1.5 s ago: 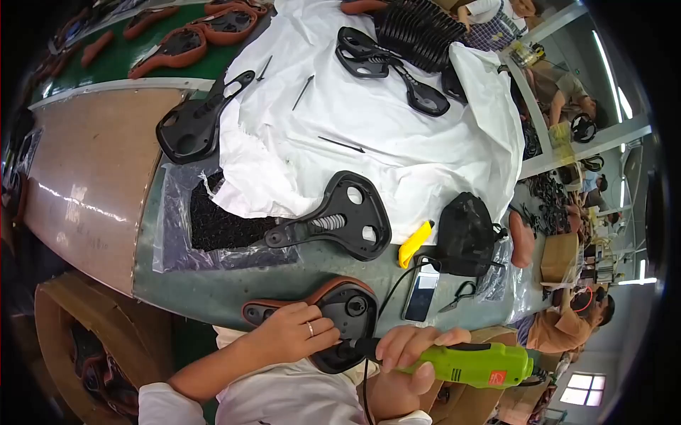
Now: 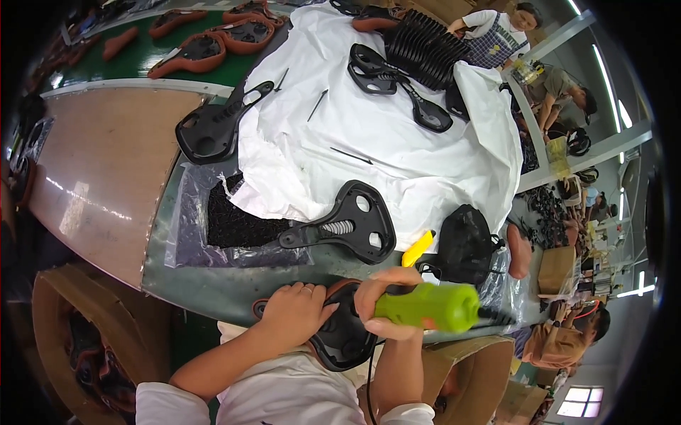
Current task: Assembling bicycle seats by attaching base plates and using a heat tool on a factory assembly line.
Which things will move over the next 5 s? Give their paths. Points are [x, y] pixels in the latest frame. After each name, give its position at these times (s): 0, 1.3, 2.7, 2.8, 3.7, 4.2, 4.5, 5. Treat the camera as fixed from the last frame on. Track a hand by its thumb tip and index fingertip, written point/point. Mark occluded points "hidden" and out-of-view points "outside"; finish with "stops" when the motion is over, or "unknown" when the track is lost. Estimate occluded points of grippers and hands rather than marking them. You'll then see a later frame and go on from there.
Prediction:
green electric screwdriver: [426, 307] [392, 418] [429, 356] [432, 354] [449, 364] [459, 369] [491, 400] [477, 411]
brown bicycle saddle: [332, 319] [496, 398] hidden hidden hidden hidden hidden hidden
brown bicycle saddle: [194, 54] [194, 54] [194, 54] [194, 54] [194, 55] [249, 173] [342, 303] [344, 309]
left hand: [334, 309]/[316, 301] [336, 300]/[326, 296] [324, 349]/[322, 341] [323, 349]/[321, 341] [203, 82]/[194, 66] [242, 246]/[240, 237] [351, 355]/[356, 352] [313, 300]/[311, 292]
right hand: [355, 323]/[372, 278] outside [373, 363]/[375, 353] [374, 362]/[377, 353] [414, 359]/[433, 341] [428, 371]/[453, 354] [473, 388]/[489, 371] [457, 401]/[472, 381]

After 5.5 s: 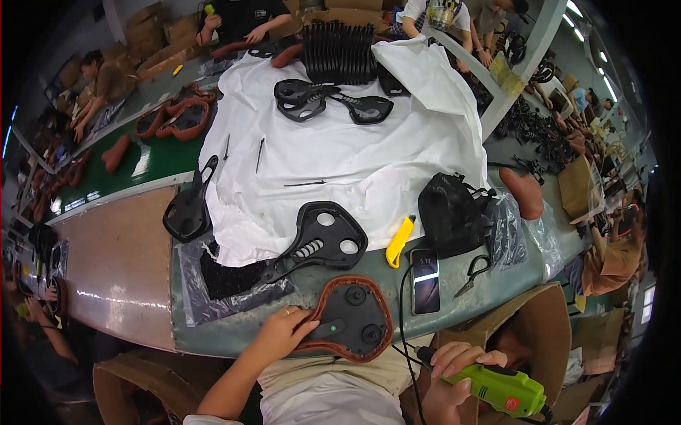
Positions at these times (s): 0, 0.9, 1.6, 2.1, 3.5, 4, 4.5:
green electric screwdriver: [498, 388] [509, 390] [388, 395] [309, 376] [406, 358] [424, 355] [423, 362]
brown bicycle saddle: [344, 320] [352, 328] [349, 312] [345, 313] [303, 322] [307, 322] [310, 323]
black plastic base plate: [322, 240] [341, 302] [347, 316] [336, 319] [308, 327] [312, 327] [314, 327]
left hand: [315, 324]/[309, 316] [313, 332]/[297, 303] [313, 354]/[309, 328] [316, 352]/[310, 326] [238, 274]/[233, 273] [311, 346]/[307, 342] [322, 356]/[324, 347]
right hand: [463, 384]/[483, 358] [485, 381]/[501, 357] [339, 395]/[362, 360] [278, 364]/[281, 345] [351, 346]/[379, 324] [358, 351]/[389, 324] [362, 371]/[386, 337]

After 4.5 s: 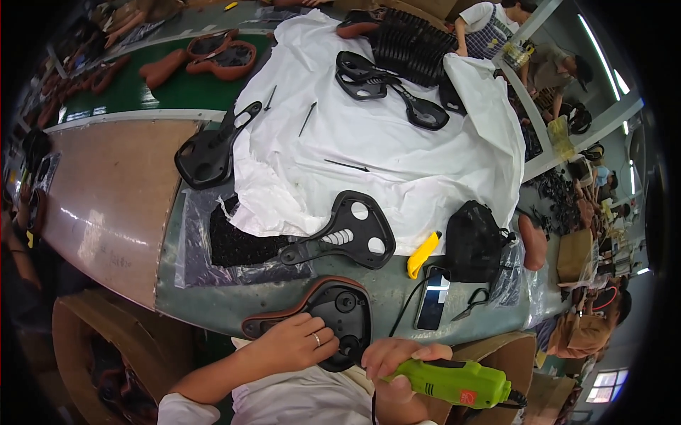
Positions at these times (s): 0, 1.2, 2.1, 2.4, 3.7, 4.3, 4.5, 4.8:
green electric screwdriver: [452, 382] [440, 378] [465, 368] [449, 341] [446, 367] [447, 398] stops
left hand: [323, 351]/[329, 343] [301, 275]/[286, 279] [302, 282]/[293, 274] [266, 245]/[259, 243] [283, 277]/[270, 282] [326, 313]/[323, 339] [331, 315]/[332, 340] [333, 318]/[329, 341]
right hand: [392, 383]/[420, 353] [378, 366]/[404, 346] [406, 353]/[441, 333] [392, 323]/[424, 311] [382, 355]/[417, 329] [393, 412]/[429, 376] [385, 414]/[419, 375] [390, 414]/[421, 377]

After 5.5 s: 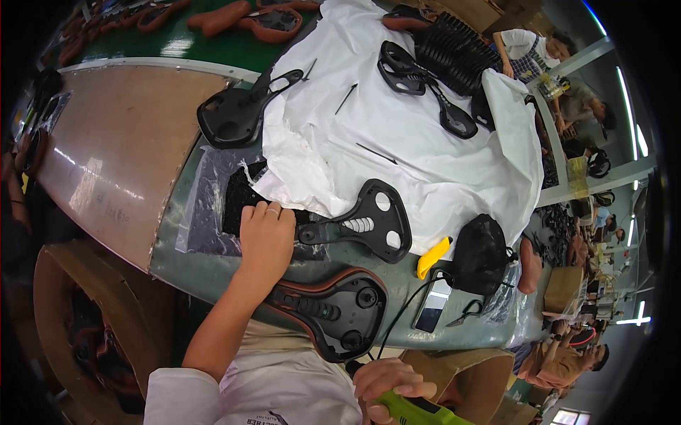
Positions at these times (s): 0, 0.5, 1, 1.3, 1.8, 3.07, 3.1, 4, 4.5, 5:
green electric screwdriver: [413, 412] [392, 413] [373, 414] [378, 411] [378, 406] [463, 341] [464, 340] [425, 306] outside outside
brown bicycle saddle: [335, 306] [335, 306] [335, 306] [335, 306] [336, 307] [341, 308] [340, 308] [341, 310] [394, 307] [510, 416]
black plastic base plate: [340, 313] [340, 313] [340, 313] [340, 313] [349, 313] [349, 316] [348, 316] [346, 321] [397, 314] [511, 417]
left hand: [294, 222]/[287, 220] [294, 217]/[287, 212] [295, 211]/[287, 216] [345, 287]/[318, 289] [358, 316]/[342, 312] [341, 302]/[332, 271] [340, 300]/[329, 275] [338, 294]/[325, 285] [362, 287]/[353, 271] [348, 279]/[346, 273]
right hand: [365, 412]/[401, 391] [339, 408]/[376, 391] [327, 408]/[348, 395] [331, 403]/[350, 387] [324, 393]/[358, 370] [399, 316]/[444, 298] [399, 313]/[444, 296] [357, 284]/[382, 267] outside [382, 418]/[401, 410]

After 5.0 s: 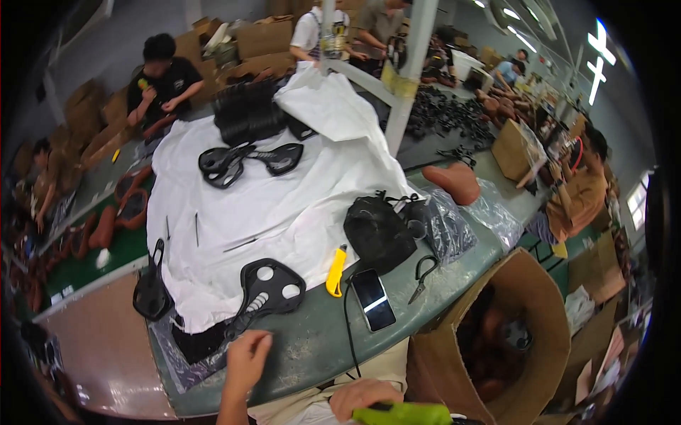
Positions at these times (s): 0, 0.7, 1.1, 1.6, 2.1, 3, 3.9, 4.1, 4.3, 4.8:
green electric screwdriver: [399, 415] [354, 389] [373, 374] [375, 362] [337, 345] [353, 361] [340, 351] [355, 354] [367, 355] [402, 359]
left hand: [274, 342]/[274, 339] [363, 293]/[374, 281] [362, 292]/[375, 279] [355, 307]/[357, 292] [218, 339]/[213, 340] [218, 347]/[214, 347] [263, 362]/[253, 342] [145, 246]/[137, 235] [135, 244]/[123, 228] [131, 225]/[115, 214]
right hand: outside/[350, 414] [330, 377]/[343, 367] [342, 368]/[359, 357] [340, 358]/[356, 344] [303, 357]/[310, 337] [303, 374]/[309, 347] [295, 382]/[296, 348] [327, 361]/[340, 340] [339, 365]/[362, 332] [352, 353]/[375, 327]

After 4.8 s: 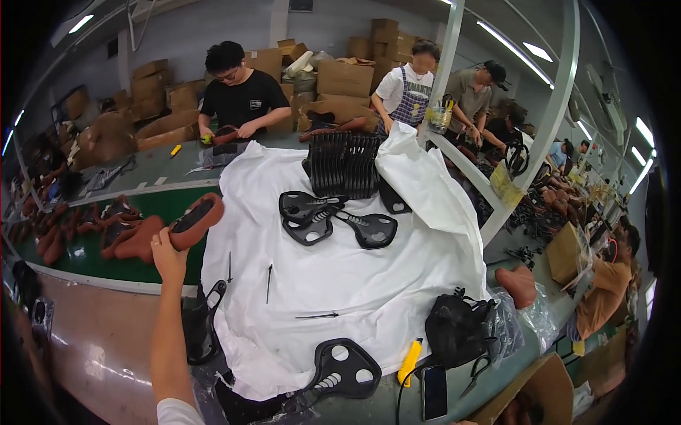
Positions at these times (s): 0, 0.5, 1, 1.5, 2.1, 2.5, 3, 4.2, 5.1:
brown bicycle saddle: [196, 221] outside outside outside outside outside outside [373, 421] [377, 418]
black plastic base plate: [339, 373] [339, 373] [339, 373] [339, 373] [339, 373] [339, 373] [339, 375] outside [375, 424]
left hand: [183, 247]/[168, 230] outside outside outside outside outside/[317, 423] [310, 399]/[293, 383] outside outside
right hand: outside/[453, 424] outside outside outside outside outside outside outside outside

